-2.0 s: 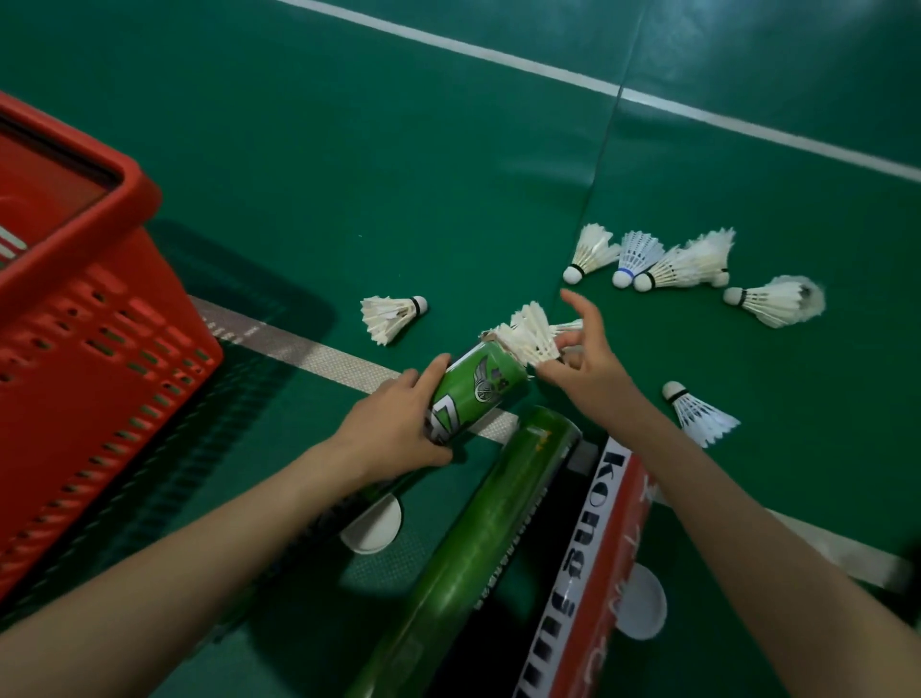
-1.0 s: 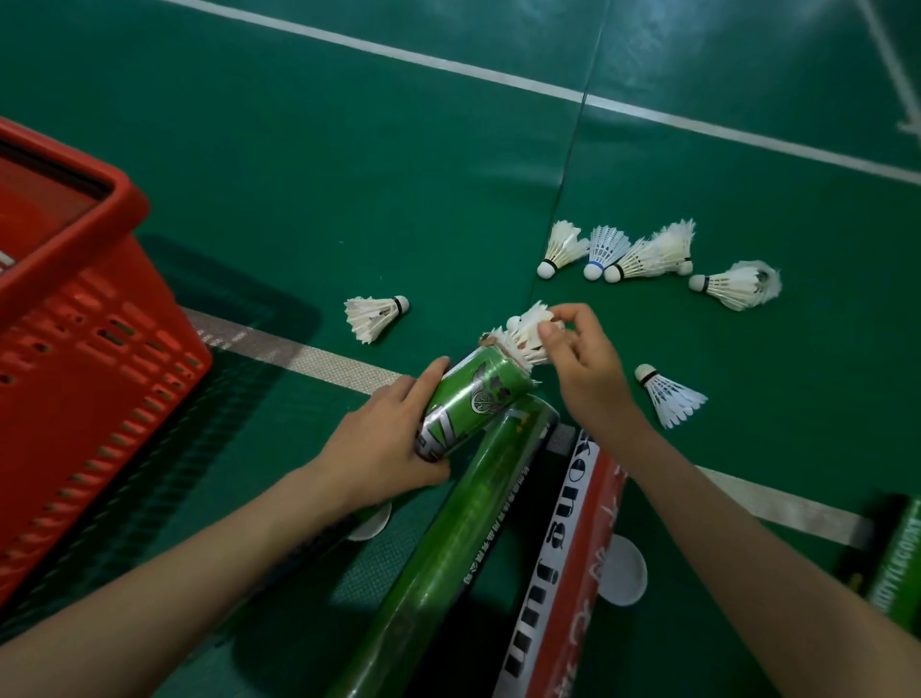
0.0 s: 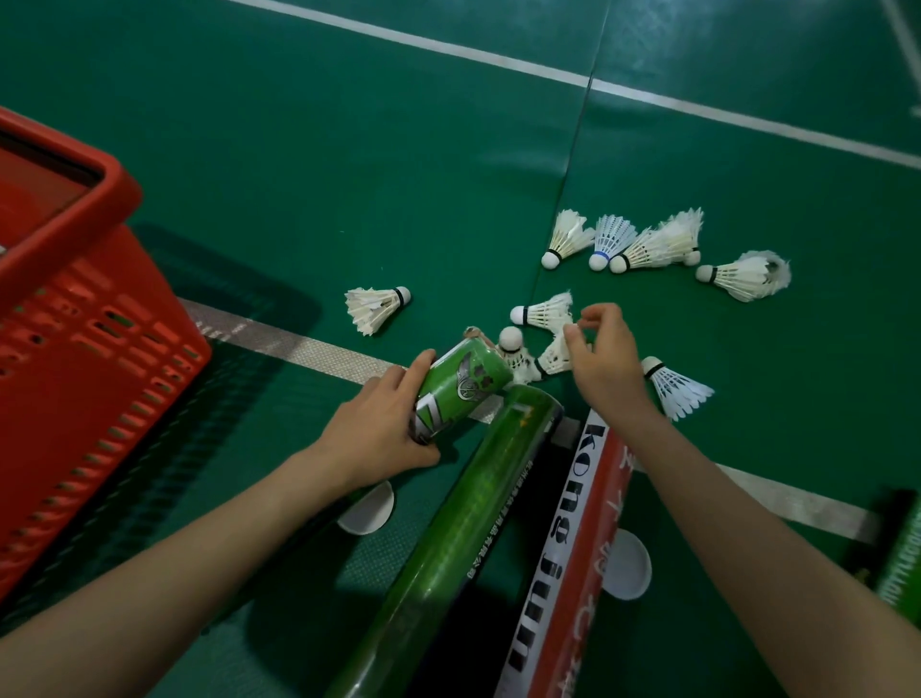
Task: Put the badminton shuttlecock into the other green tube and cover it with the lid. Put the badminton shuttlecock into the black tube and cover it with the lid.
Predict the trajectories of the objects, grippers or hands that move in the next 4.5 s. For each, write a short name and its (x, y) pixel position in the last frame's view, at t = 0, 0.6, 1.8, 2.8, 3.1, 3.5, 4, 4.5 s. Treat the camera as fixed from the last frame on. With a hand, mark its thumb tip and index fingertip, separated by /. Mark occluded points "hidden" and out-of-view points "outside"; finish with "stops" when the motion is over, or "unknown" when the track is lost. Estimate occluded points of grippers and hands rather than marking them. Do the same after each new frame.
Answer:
green ZHIBO SPORT tube: (353, 461) (299, 454) (308, 499) (336, 498) (349, 519) (359, 528) (360, 515) (360, 515)
white round tube lid: (366, 507) (366, 507) (459, 371) hidden hidden hidden hidden hidden
black and green tube: (901, 576) (901, 576) (901, 576) (901, 576) (901, 576) (901, 576) (901, 576) outside
left hand: (441, 448)/(432, 342) (372, 440)/(355, 341) (397, 473)/(380, 362) (438, 471)/(419, 352) (459, 469)/(429, 358) (475, 441)/(447, 382) (639, 477)/(647, 420) (758, 574)/(744, 523)
right hand: (566, 322)/(576, 317) (433, 444)/(431, 419) (451, 361)/(434, 360) (444, 320)/(434, 318) (447, 320)/(448, 342) (516, 372)/(509, 372) (720, 448)/(730, 429) (866, 533)/outside

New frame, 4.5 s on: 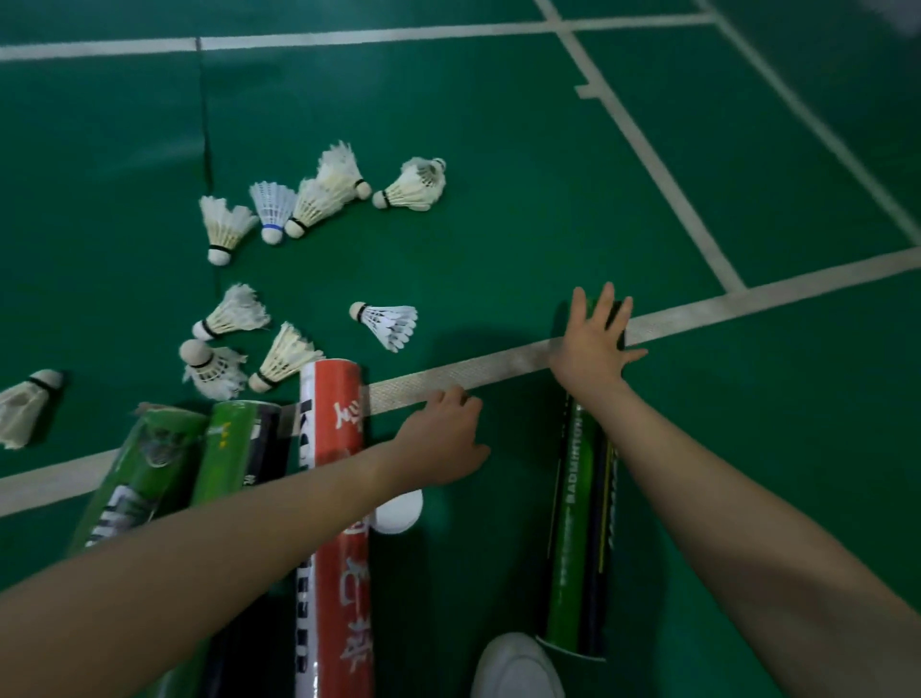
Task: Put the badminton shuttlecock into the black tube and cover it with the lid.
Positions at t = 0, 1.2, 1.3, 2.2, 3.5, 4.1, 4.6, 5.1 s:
black and green tube: (583, 496) (141, 403) (72, 410) outside outside outside outside outside
white feather shuttlecock: (283, 357) (283, 357) (283, 357) (283, 357) (171, 306) hidden hidden hidden
bright white shuttlecock: (386, 322) (386, 322) (386, 322) (301, 286) hidden hidden hidden hidden
white feather shuttlecock: (232, 312) (232, 312) (232, 312) (232, 312) (232, 312) (232, 312) (235, 306) (151, 305)
left hand: (487, 443)/(474, 405) (321, 337)/(282, 279) (273, 358)/(233, 289) (145, 433)/(90, 339) (92, 504)/(31, 410) (89, 481)/(14, 401) (67, 496)/outside (88, 482)/(18, 396)
right hand: (563, 356)/(580, 290) (339, 216)/(372, 228) (304, 232)/(332, 244) (309, 286)/(300, 268) (210, 297)/(221, 316) (191, 290)/(198, 276) (224, 289)/(220, 284) (129, 306)/(128, 293)

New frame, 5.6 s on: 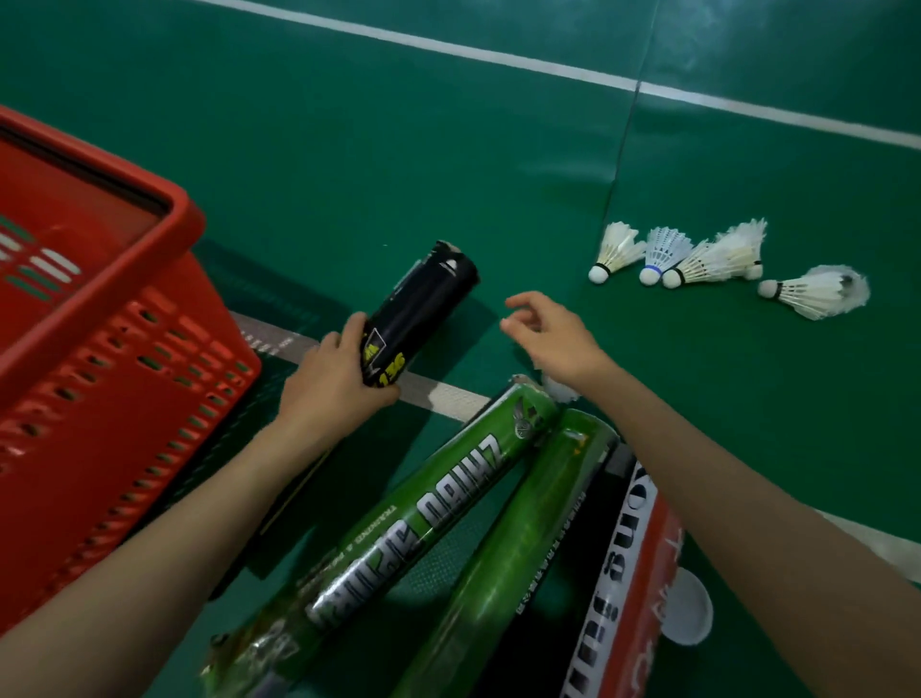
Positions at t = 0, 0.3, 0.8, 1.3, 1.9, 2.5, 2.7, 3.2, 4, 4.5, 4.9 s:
black and green tube: (345, 410) (284, 428) (298, 437) (420, 411) (447, 342) (416, 361) (408, 360) (470, 364) (486, 336) (480, 336) (514, 330)
white feather shuttlecock: (413, 325) (409, 326) (461, 307) (636, 283) hidden hidden hidden hidden hidden hidden hidden
white feather shuttlecock: (616, 252) (616, 252) (616, 252) (616, 252) (616, 252) (600, 271) (640, 270) (673, 270) hidden hidden hidden
blue-banded shuttlecock: (662, 253) (662, 253) (662, 253) (662, 253) (662, 253) (662, 253) (662, 253) (662, 253) (655, 253) (674, 266) (707, 260)
left hand: (398, 387)/(367, 314) (351, 388)/(303, 321) (366, 407)/(327, 338) (494, 415)/(487, 322) (517, 343)/(505, 267) (485, 358)/(471, 290) (480, 361)/(472, 287) (544, 373)/(548, 283) (553, 346)/(549, 275) (545, 351)/(545, 277) (577, 347)/(591, 265)
right hand: (498, 320)/(498, 301) (433, 342)/(415, 296) (465, 325)/(472, 290) (633, 273)/(638, 245) (631, 267)/(641, 244) (614, 263)/(621, 264) (657, 262)/(662, 267) (692, 272)/(674, 255) (659, 262)/(677, 212) (693, 258)/(694, 266) (725, 257)/(711, 263)

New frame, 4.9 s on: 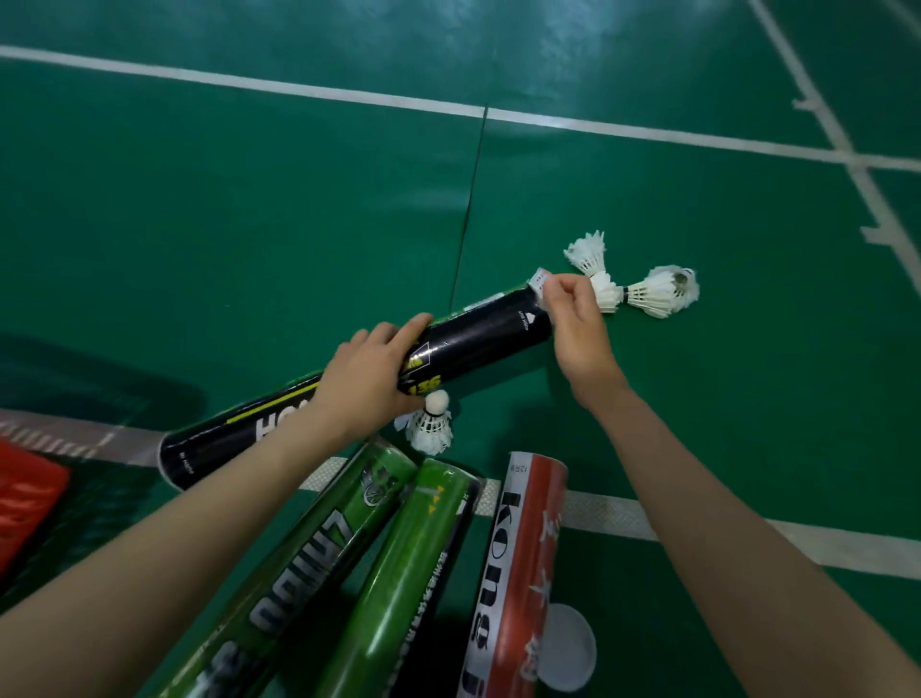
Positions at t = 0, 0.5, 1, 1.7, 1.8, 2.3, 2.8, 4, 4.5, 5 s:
black and green tube: (357, 386) (364, 369) (390, 362) (393, 416) (404, 419) (382, 427) (337, 436) (454, 368) (435, 380) (430, 418)
white feather shuttlecock: hidden (573, 302) (556, 335) (575, 412) (575, 412) (575, 412) (558, 384) hidden hidden hidden
white feather shuttlecock: (606, 294) (591, 297) (578, 325) (652, 339) (643, 347) hidden hidden hidden hidden hidden
white feather shuttlecock: (652, 294) (652, 294) (652, 294) (652, 294) (652, 294) (652, 294) (652, 294) (654, 292) (637, 315) (660, 347)
left hand: (428, 391)/(428, 304) (442, 379)/(441, 289) (456, 382)/(453, 297) (473, 418)/(481, 329) (482, 426)/(494, 334) (467, 421)/(470, 330) (424, 425)/(425, 334) (525, 376)/(542, 297) (519, 385)/(520, 302) (509, 421)/(520, 330)
right hand: (548, 282)/(538, 289) (580, 298)/(584, 284) (587, 338)/(593, 310) (673, 342)/(674, 347) (655, 351)/(648, 354) (630, 340)/(588, 325) (575, 368)/(574, 363) (666, 305)/(665, 290) (650, 311)/(656, 308) (661, 339)/(668, 314)

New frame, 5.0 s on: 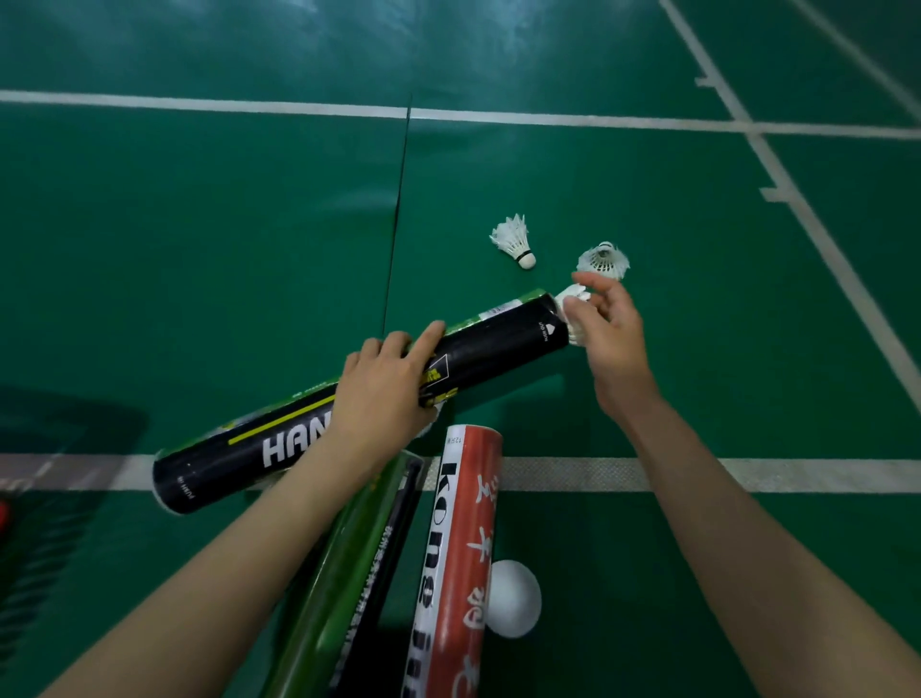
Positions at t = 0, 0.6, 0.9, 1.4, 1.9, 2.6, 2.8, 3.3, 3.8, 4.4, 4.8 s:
black and green tube: (360, 402) (349, 417) (365, 402) (389, 364) (341, 392) (317, 460) (319, 460) (348, 429) (356, 392) (343, 363) (343, 363)
white feather shuttlecock: (603, 262) (603, 262) (603, 262) (602, 260) (577, 318) (554, 358) (552, 351) (559, 327) (545, 293) (485, 281) (484, 282)
left hand: (437, 396)/(435, 309) (431, 408)/(430, 320) (449, 389)/(444, 306) (462, 357)/(467, 283) (435, 374)/(431, 291) (422, 443)/(417, 349) (417, 441)/(415, 348) (434, 426)/(433, 331) (431, 388)/(432, 304) (409, 364)/(395, 296) (405, 365)/(393, 298)
right hand: (565, 302)/(568, 279) (564, 283)/(515, 291) (570, 298)/(568, 292) (600, 290)/(607, 266) (595, 324)/(593, 310) (553, 372)/(569, 327) (553, 348)/(567, 349) (571, 313)/(553, 317) (557, 283)/(534, 272) (529, 268)/(519, 220) (520, 266)/(518, 253)

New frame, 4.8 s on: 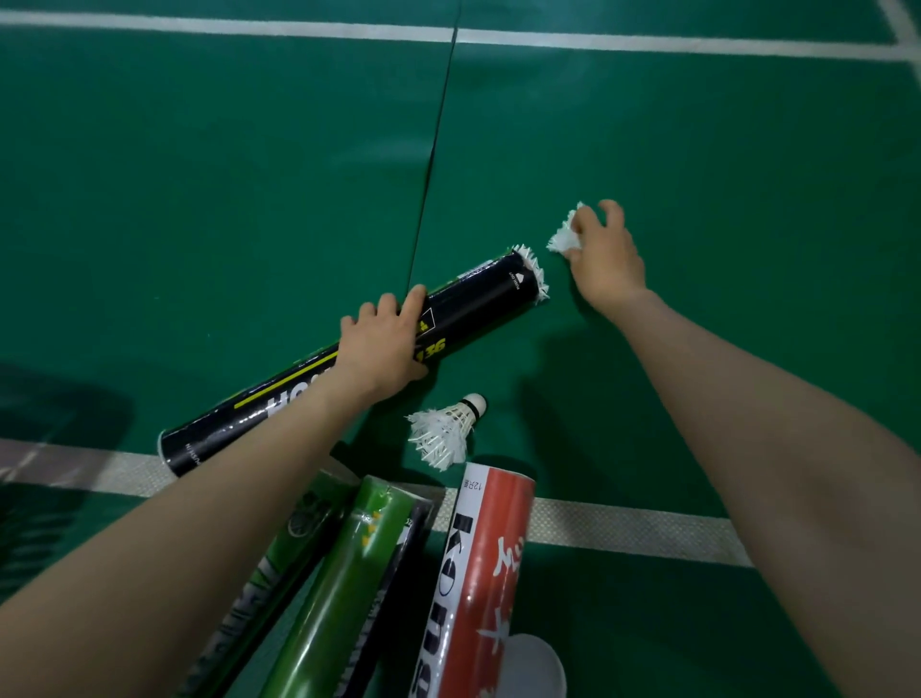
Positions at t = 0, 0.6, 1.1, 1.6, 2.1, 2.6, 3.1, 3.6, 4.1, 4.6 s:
black and green tube: (353, 363) (303, 405) (239, 539) (225, 542) (177, 545) (148, 556) (224, 517) (242, 523) (274, 510) (270, 516)
white feather shuttlecock: (446, 430) (446, 430) (446, 430) (446, 430) (446, 430) (456, 421) (562, 385) (570, 418) (599, 409) (563, 386)
white feather shuttlecock: (567, 235) (608, 312) (570, 373) (545, 402) (447, 352) (398, 349) hidden hidden hidden hidden
white feather shuttlecock: (532, 272) (535, 310) hidden hidden hidden hidden hidden hidden hidden hidden
left hand: (427, 369)/(418, 285) (401, 404)/(394, 302) (371, 516)/(340, 395) (361, 519)/(330, 402) (319, 499)/(297, 387) (287, 508)/(254, 396) (339, 508)/(327, 389) (350, 531)/(352, 406) (365, 542)/(370, 405) (370, 539)/(385, 411)
right hand: (582, 249)/(580, 231) (590, 329)/(613, 346) (599, 340)/(600, 372) (570, 363)/(537, 326) (499, 352)/(484, 345) (436, 414)/(443, 399) (569, 354)/(548, 366) (663, 345)/(565, 340) (601, 346)/(522, 348) (566, 365)/(523, 322)

